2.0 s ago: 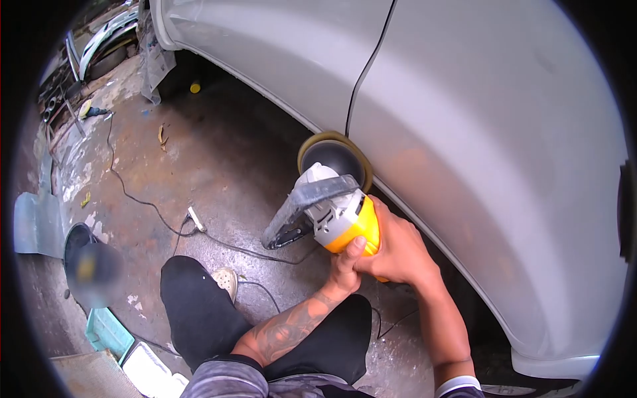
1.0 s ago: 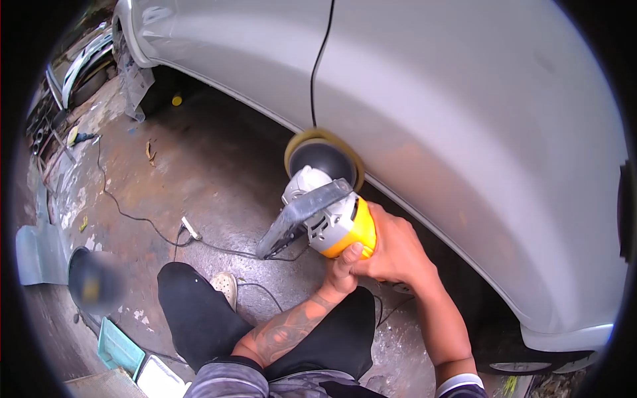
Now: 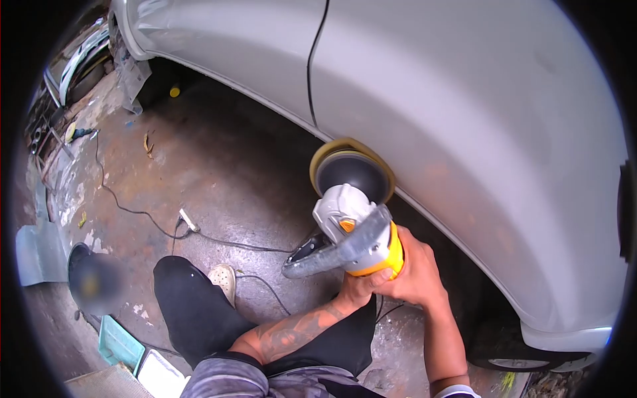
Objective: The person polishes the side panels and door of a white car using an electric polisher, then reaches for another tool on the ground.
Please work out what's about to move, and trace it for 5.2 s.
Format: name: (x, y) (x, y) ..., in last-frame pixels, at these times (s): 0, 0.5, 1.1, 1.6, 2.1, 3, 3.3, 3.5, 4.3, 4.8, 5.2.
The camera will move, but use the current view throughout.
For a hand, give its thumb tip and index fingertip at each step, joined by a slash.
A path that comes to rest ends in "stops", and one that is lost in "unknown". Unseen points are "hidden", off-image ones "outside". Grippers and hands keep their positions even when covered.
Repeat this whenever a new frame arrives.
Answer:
yellow electric polisher: (358, 237) (362, 239) (386, 263) (395, 272) (385, 268) (422, 296) (430, 304) (428, 302) (393, 259) (442, 302) (444, 280)
left hand: (386, 272)/(380, 247) (391, 275)/(386, 252) (409, 299)/(406, 275) (418, 311)/(417, 286) (418, 315)/(419, 289) (430, 335)/(432, 319) (436, 341)/(439, 326) (434, 340)/(438, 323) (409, 312)/(412, 280) (432, 328)/(438, 292) (421, 319)/(436, 268)
right hand: (370, 278)/(385, 228) (377, 282)/(389, 239) (393, 303)/(409, 260) (399, 308)/(419, 267) (399, 300)/(416, 258) (416, 332)/(434, 300) (420, 338)/(436, 308) (418, 336)/(435, 304) (397, 290)/(413, 247) (410, 293)/(423, 257) (396, 297)/(436, 256)

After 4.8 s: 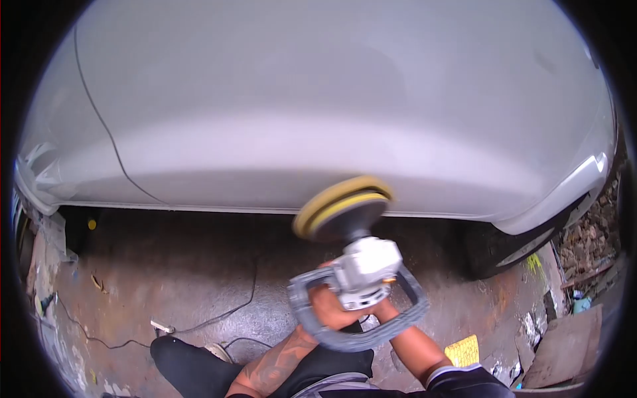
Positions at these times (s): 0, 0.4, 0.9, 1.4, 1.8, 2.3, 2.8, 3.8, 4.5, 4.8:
yellow electric polisher: (362, 276) (338, 261) (181, 248) (194, 254) (196, 254) (402, 236) (355, 199) hidden hidden hidden
left hand: (369, 303)/(352, 270) (343, 305)/(321, 256) (194, 289)/(199, 238) (205, 312)/(223, 243) (207, 308)/(224, 245) (430, 317)/(403, 270) outside/(228, 285) unknown
right hand: (320, 288)/(321, 248) (304, 301)/(317, 245) (290, 328)/(280, 291) (299, 351)/(298, 335) (301, 355)/(296, 330) (343, 347)/(339, 327) (311, 312)/(310, 297) (237, 281)/(351, 216) unknown

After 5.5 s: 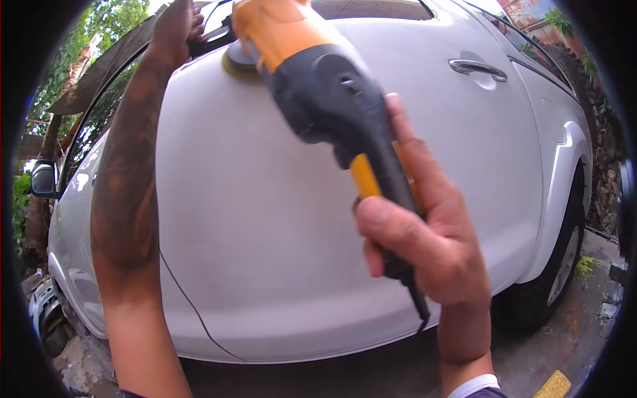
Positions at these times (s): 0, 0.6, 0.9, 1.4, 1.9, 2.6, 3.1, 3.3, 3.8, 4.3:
yellow electric polisher: (304, 60) (409, 78) (256, 97) (126, 166) (145, 153) (339, 109) outside outside (209, 29) (143, 99)
left hand: outside/(189, 11) outside (165, 2)/(167, 33) (69, 108)/(78, 131) (70, 84)/(79, 120) outside/(227, 6) outside outside (148, 2)/(141, 29) (84, 68)/(86, 107)
right hand: (373, 210)/(386, 118) (458, 231)/(466, 158) (277, 278)/(333, 163) (156, 297)/(168, 199) (178, 324)/(204, 204) (433, 277)/(426, 263) (576, 56)/(570, 70) (554, 22)/(552, 40) outside/(278, 5) (144, 107)/(171, 115)

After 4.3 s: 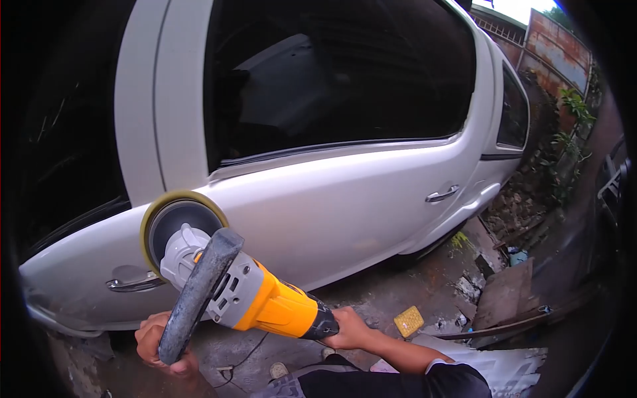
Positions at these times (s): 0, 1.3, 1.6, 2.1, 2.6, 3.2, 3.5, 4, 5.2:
yellow electric polisher: (241, 291) (495, 181) (488, 176) (404, 220) (262, 298) outside outside outside hidden
left hand: (185, 368)/(176, 340) (510, 181)/(499, 182) (511, 183)/(497, 181) (399, 246)/(384, 263) (230, 341)/(225, 353) outside outside outside unknown
right hand: (319, 333)/(319, 321) (502, 236)/(498, 226) (487, 243)/(484, 233) (390, 279)/(387, 261) (304, 323)/(303, 313) (276, 376)/(271, 370) (244, 380)/(237, 382) outside unknown

